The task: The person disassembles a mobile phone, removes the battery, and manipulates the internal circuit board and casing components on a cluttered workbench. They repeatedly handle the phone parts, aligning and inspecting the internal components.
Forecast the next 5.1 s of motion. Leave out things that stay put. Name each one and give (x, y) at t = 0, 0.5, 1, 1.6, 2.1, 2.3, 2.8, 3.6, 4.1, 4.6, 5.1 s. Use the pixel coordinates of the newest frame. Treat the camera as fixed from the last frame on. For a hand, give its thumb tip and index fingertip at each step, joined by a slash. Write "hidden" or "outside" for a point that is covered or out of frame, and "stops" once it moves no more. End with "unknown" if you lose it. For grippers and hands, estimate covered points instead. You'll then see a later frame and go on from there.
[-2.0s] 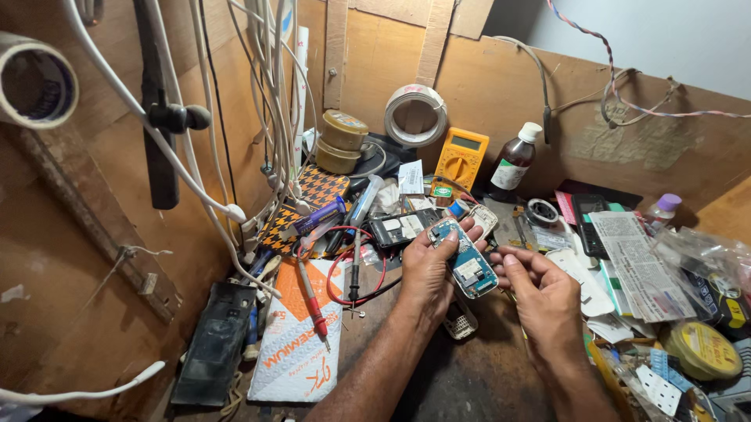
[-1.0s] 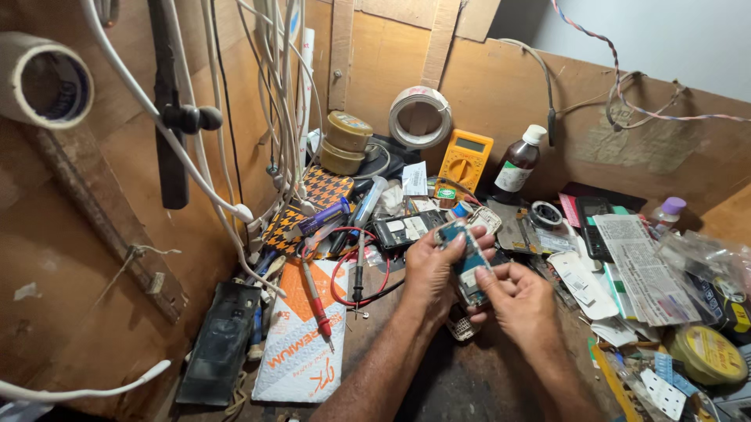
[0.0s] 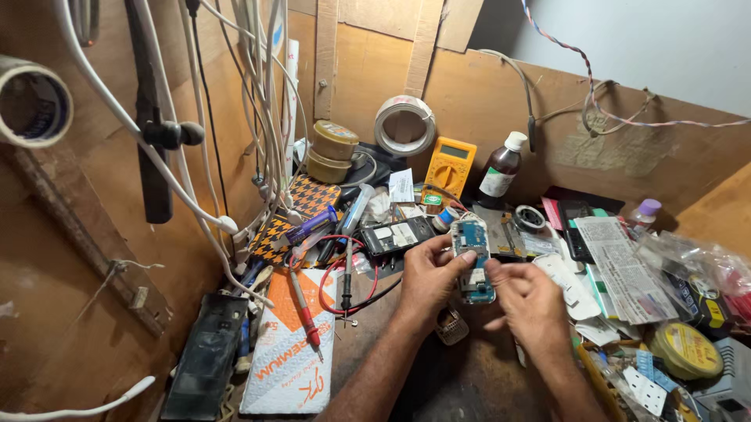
phone body with blue circuit board: (472, 261) (496, 259) (498, 272) (495, 273) (494, 277) (500, 274) (485, 272) (480, 273) (474, 266) stops
left hand: (473, 254)/(471, 239) (489, 267)/(486, 255) (488, 277)/(488, 265) (480, 268)/(482, 262) (480, 268)/(482, 259) (477, 262)/(480, 251) (478, 265)/(479, 256) (477, 272)/(483, 258) (475, 268)/(481, 256) stops
right hand: (493, 270)/(497, 278) (517, 250)/(520, 249) (507, 261)/(510, 255) (491, 275)/(493, 265) (499, 271)/(495, 261) (512, 267)/(506, 263) (486, 258)/(489, 250) (478, 261)/(476, 256) (476, 262)/(483, 254) stops

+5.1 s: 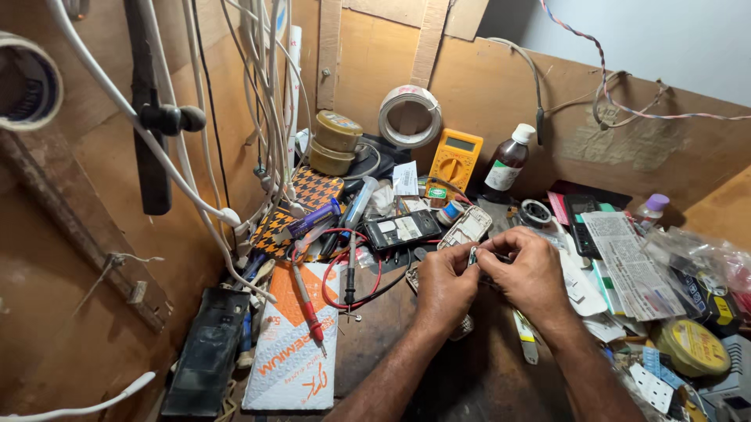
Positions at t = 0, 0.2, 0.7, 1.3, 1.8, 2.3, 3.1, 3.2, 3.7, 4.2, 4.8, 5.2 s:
phone body with blue circuit board: (479, 258) (476, 257) (481, 261) (508, 259) (490, 266) (483, 260) (489, 252) (487, 254) (491, 263) (465, 257) (411, 224) (421, 223)
beige phone housing frame: (462, 328) (462, 328) (462, 328) (462, 328) (462, 328) (462, 328) (462, 328) (462, 328) (462, 328) (462, 328) (444, 300) (491, 288)
left hand: (481, 261)/(481, 247) (478, 259)/(481, 245) (478, 262)/(481, 246) (475, 252)/(475, 240) (482, 258)/(480, 253) (465, 249)/(466, 242) (479, 259)/(475, 250) (481, 265)/(478, 258) (488, 274)/(480, 270) (467, 260)/(461, 238) (416, 224)/(411, 209) (448, 236)/(424, 226)
right hand: (480, 252)/(488, 248) (479, 251)/(488, 247) (481, 246)/(483, 242) (526, 240)/(531, 233) (495, 267)/(490, 260) (506, 259)/(504, 245) (499, 254)/(497, 244) (502, 252)/(498, 243) (500, 263)/(495, 258) (494, 266)/(494, 261) (429, 315)/(454, 291) (476, 298)/(496, 294)

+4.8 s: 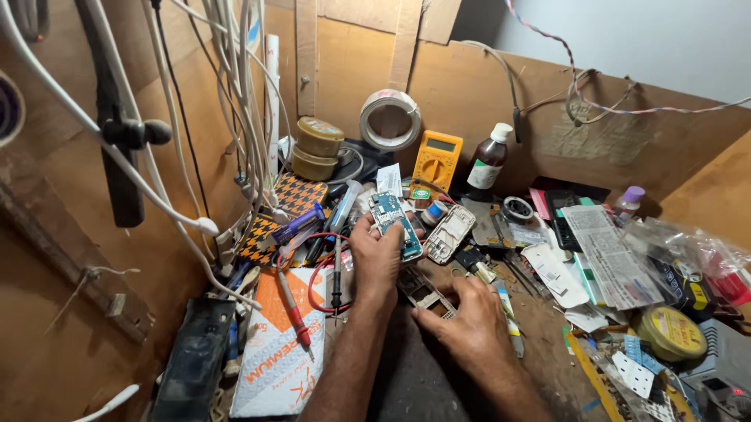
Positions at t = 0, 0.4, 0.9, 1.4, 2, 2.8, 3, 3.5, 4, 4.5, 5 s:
phone body with blue circuit board: (395, 224) (405, 223) (423, 234) (423, 240) (443, 255) (433, 254) (433, 253) (432, 255) (448, 267) (460, 288) (449, 292)
beige phone housing frame: (427, 297) (473, 283) (474, 285) (478, 276) (475, 254) (448, 251) (443, 252) (442, 255) (447, 263) (459, 286) (448, 291)
left hand: (400, 224)/(395, 209) (432, 234)/(409, 225) (449, 249)/(427, 236) (436, 230)/(430, 232) (431, 239)/(439, 222) (429, 243)/(436, 217) (430, 245)/(434, 218) (431, 241)/(439, 216) (443, 244)/(444, 223) (464, 247)/(469, 249) (452, 248)/(449, 251)
right hand: (416, 313)/(441, 288) (461, 294)/(482, 289) (489, 270)/(477, 285) (506, 280)/(474, 271) (488, 255)/(474, 247) (440, 267)/(457, 238) (435, 269)/(452, 239) (432, 274)/(449, 238) (465, 247)/(465, 232) (478, 248)/(476, 248) (461, 253)/(463, 256)

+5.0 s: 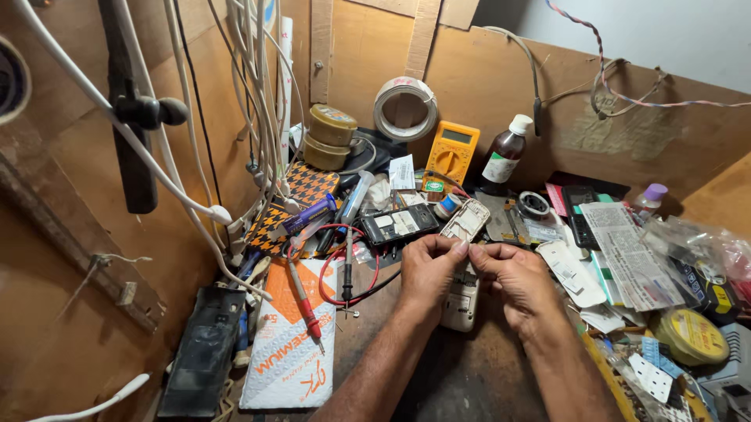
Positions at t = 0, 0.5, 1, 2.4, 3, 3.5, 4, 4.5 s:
phone body with blue circuit board: (461, 290) (464, 289) (461, 289) (483, 252) (480, 249) (475, 249) (479, 246) (472, 250)
beige phone housing frame: (461, 288) (464, 288) (461, 288) (481, 254) (478, 251) (472, 251) (478, 250) (468, 251)
left hand: (466, 244)/(462, 248) (467, 244)/(465, 244) (464, 243)/(462, 246) (477, 253)/(484, 242) (470, 249)/(476, 236) (464, 246)/(470, 235) (467, 247)/(475, 232) (463, 246)/(468, 239)
right hand: (474, 250)/(476, 253) (482, 245)/(480, 251) (472, 242)/(474, 249) (482, 263)/(492, 249) (477, 258)/(485, 248) (470, 254)/(484, 247) (487, 256)/(495, 245) (468, 255)/(480, 253)

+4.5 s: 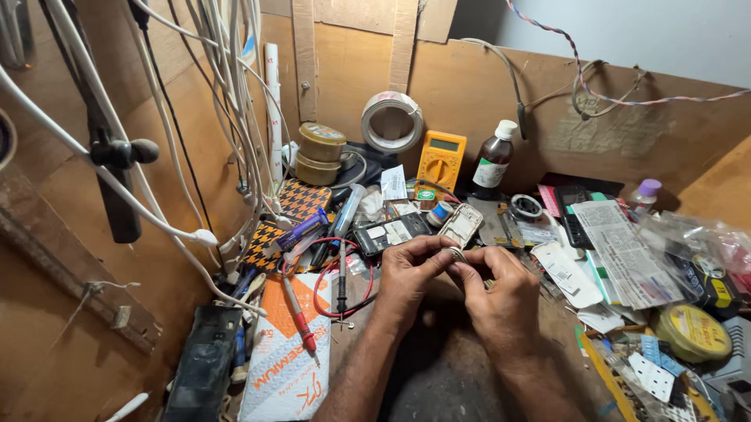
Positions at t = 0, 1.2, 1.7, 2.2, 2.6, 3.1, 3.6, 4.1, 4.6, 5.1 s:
phone body with blue circuit board: (460, 257) (482, 268) (482, 267) (487, 271) (477, 271) (477, 262) (460, 281) stops
beige phone housing frame: (456, 258) (482, 271) (482, 269) (487, 273) (477, 274) (473, 267) (454, 282) stops
left hand: (451, 253)/(456, 246) (469, 271)/(482, 258) (476, 275)/(483, 265) (481, 274)/(481, 264) (479, 276)/(477, 269) (467, 256)/(466, 230) (446, 243)/(453, 250) (449, 245)/(452, 241) (454, 248)/(452, 239) (446, 242)/(456, 237)
right hand: (456, 262)/(468, 259) (490, 281)/(494, 267) (504, 277)/(501, 266) (492, 280)/(496, 268) (493, 281)/(495, 272) (481, 282)/(489, 270) (484, 293)/(472, 277) (486, 303)/(480, 282) (476, 310)/(469, 286) (477, 305)/(465, 293)

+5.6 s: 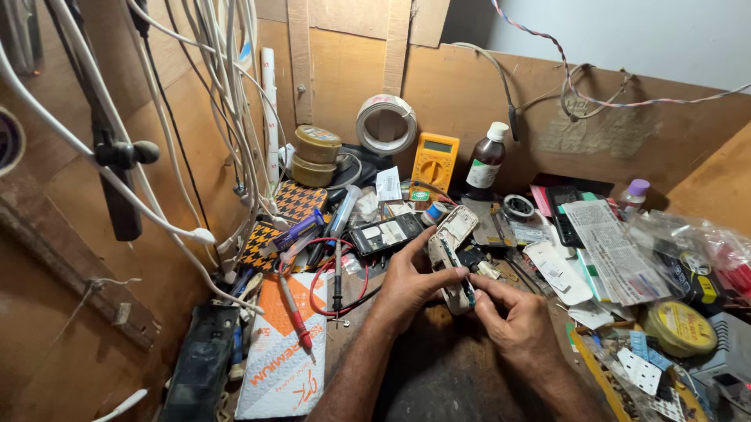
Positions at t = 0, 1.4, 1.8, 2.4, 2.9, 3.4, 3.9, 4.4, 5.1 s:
phone body with blue circuit board: (461, 275) (475, 272) (481, 269) (478, 275) (475, 292) (474, 300) (466, 313) (463, 299) (467, 316)
beige phone housing frame: (447, 275) (432, 271) (424, 273) (425, 273) (426, 276) (424, 272) (414, 263) (412, 260) (425, 279)
left hand: (463, 272)/(435, 227) (431, 247)/(436, 231) (430, 257)/(436, 239) (429, 257)/(436, 246) (432, 261)/(439, 253) (428, 255)/(434, 248) (418, 247)/(423, 236) (415, 243)/(420, 231) (432, 257)/(440, 255)
right hand: (479, 296)/(474, 279) (494, 294)/(493, 276) (501, 293)/(501, 275) (501, 294)/(503, 275) (497, 302)/(498, 289) (494, 316)/(492, 306) (476, 329)/(475, 301) (467, 336)/(462, 307) (482, 300)/(477, 277)

